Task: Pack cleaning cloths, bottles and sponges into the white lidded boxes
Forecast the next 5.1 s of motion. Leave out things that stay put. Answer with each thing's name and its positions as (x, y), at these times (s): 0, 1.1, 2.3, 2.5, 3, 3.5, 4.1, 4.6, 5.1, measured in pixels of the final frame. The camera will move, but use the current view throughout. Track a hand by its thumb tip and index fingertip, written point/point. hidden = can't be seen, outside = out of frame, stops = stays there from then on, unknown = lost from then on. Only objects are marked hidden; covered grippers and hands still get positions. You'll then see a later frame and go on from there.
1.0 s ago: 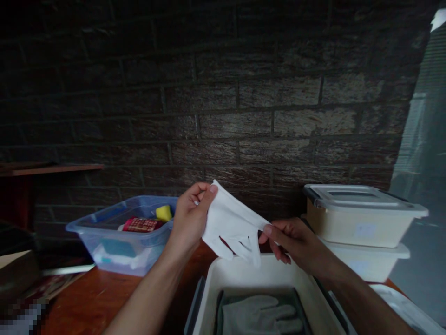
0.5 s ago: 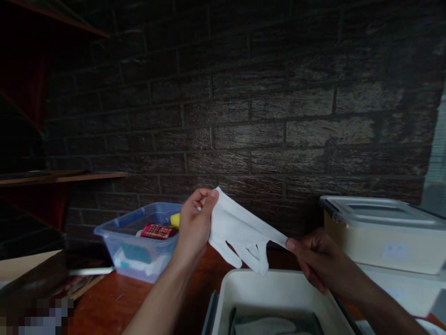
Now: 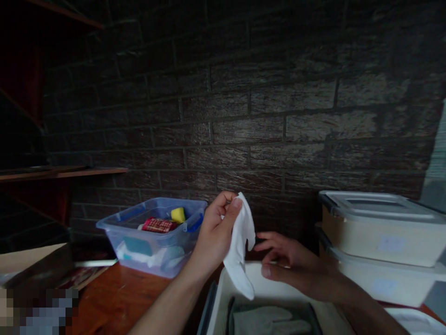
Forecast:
white fabric glove: (240, 242) (242, 238) (232, 226) (240, 234) (247, 246) (248, 236) (240, 229) (248, 236) (248, 253)
left hand: (241, 200)/(240, 210) (233, 193)/(230, 202) (214, 185)/(213, 194) (227, 190)/(225, 199) (242, 200)/(241, 210) (228, 193)/(227, 203) (226, 192)/(226, 200) (235, 199)/(235, 207) (255, 210)/(252, 216)
right hand: (263, 270)/(255, 242) (275, 275)/(279, 284) (275, 269)/(290, 303) (273, 272)/(283, 298) (266, 282)/(251, 274) (275, 291)/(272, 282) (276, 257)/(292, 281) (260, 293)/(270, 312) (272, 262)/(279, 273)

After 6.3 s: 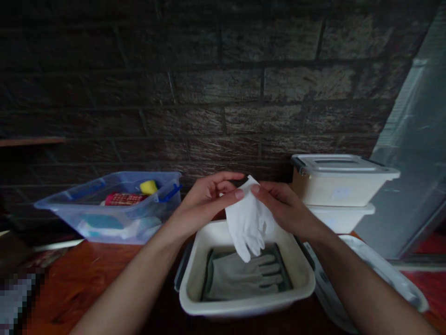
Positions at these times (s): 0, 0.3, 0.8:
white fabric glove: (247, 216) (245, 226) (239, 209)
left hand: (246, 195)/(247, 180) (249, 200)/(242, 201) (223, 179)/(221, 188)
right hand: (253, 190)/(246, 205) (247, 202)/(241, 212) (254, 212)/(255, 222)

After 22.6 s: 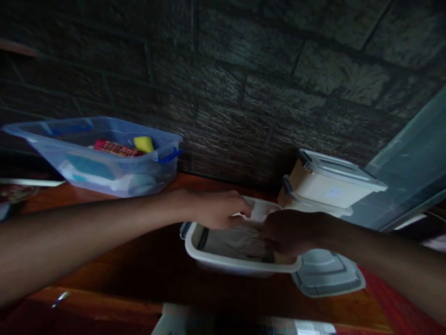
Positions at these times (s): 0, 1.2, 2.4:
left hand: (239, 216)/(250, 221) (233, 207)/(234, 195) (137, 137)/(136, 139)
right hand: (272, 244)/(274, 248) (273, 218)/(268, 201) (213, 165)/(212, 167)

